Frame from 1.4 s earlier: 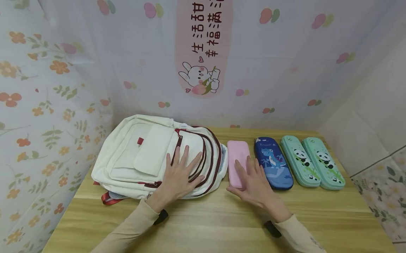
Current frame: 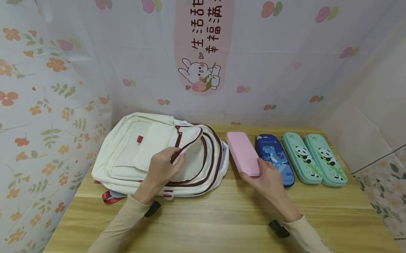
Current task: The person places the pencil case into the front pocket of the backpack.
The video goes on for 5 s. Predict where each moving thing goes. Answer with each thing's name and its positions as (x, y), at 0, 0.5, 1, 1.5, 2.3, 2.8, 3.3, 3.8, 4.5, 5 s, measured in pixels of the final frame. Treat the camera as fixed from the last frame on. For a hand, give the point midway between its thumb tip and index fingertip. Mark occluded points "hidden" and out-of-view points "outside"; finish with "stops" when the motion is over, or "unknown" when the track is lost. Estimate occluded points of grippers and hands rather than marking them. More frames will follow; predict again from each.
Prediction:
pink pencil case: (244, 154) (226, 152) (203, 155) (189, 159) (180, 163) (179, 165) (181, 165) stops
left hand: (182, 154) (171, 149) (161, 148) (158, 147) (152, 147) (151, 149) (152, 151) (154, 151) stops
right hand: (253, 166) (238, 165) (217, 165) (203, 163) (189, 162) (186, 166) (192, 161) (214, 151) (247, 152) (268, 159)

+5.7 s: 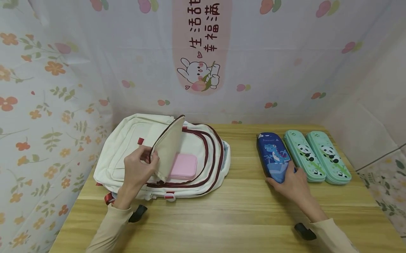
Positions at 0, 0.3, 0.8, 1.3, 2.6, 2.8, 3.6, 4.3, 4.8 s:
blue dinosaur pencil case: (275, 157) (276, 157) (273, 153) (247, 150) (202, 145) (199, 143) (191, 142) (187, 144) (191, 145)
left hand: (156, 153) (157, 154) (158, 153) (158, 154) (159, 154) (159, 154) (168, 155) stops
right hand: (283, 170) (286, 173) (285, 167) (261, 163) (218, 148) (217, 145) (203, 142) (193, 144) (202, 146)

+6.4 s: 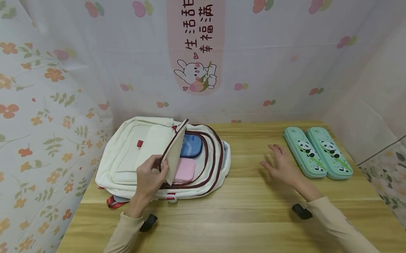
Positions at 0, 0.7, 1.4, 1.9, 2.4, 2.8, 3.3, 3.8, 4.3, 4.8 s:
mint green panda pencil case: (305, 152) (305, 152) (304, 151) (303, 151) (301, 150) (295, 150) (282, 148) (267, 148) (249, 152) (231, 161)
right hand: (269, 154) (301, 157) (314, 163) (312, 169) (311, 170) (308, 167) (296, 164) (282, 164) (266, 167) (251, 173)

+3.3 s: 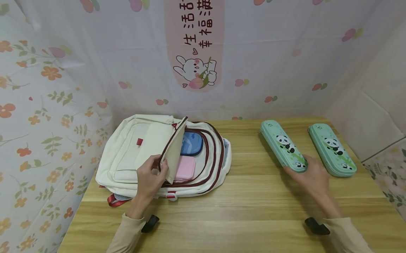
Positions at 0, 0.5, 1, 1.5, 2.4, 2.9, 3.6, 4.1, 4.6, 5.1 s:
mint green panda pencil case: (284, 145) (268, 146) (250, 151) (232, 159) (217, 161) (209, 160) (201, 158) (196, 157) (192, 157) (191, 158)
left hand: (166, 160) (167, 160) (167, 160) (167, 160) (169, 159) (171, 156) (172, 156) stops
right hand: (298, 162) (284, 162) (267, 165) (252, 172) (243, 165) (237, 162) (231, 160) (224, 158) (211, 158) (203, 158)

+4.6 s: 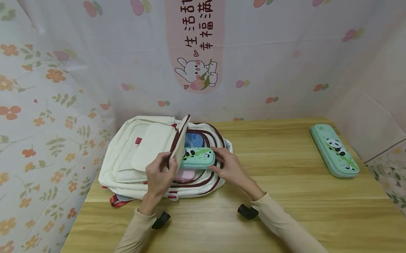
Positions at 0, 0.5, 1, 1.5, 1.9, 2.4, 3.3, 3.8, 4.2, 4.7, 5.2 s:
right hand: (212, 158) (204, 159) (203, 159) (211, 158) (224, 156) (243, 155) (282, 153) (302, 154) (324, 152) (338, 158) (348, 163)

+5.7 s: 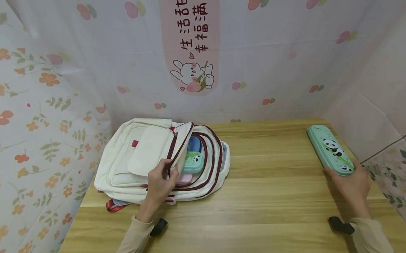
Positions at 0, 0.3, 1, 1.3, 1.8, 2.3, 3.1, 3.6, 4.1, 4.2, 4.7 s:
mint green panda pencil case: (331, 150) (328, 149) (298, 145) (284, 144) (265, 145) (241, 148) (217, 147) (213, 145) (208, 143) (208, 142) (203, 141)
left hand: (177, 166) (176, 166) (177, 166) (178, 165) (177, 166) (178, 165) (180, 162) (185, 154) (185, 147) (185, 146) (182, 143)
right hand: (346, 166) (342, 169) (314, 161) (301, 159) (283, 160) (262, 158) (238, 152) (236, 150) (231, 145) (231, 146) (226, 144)

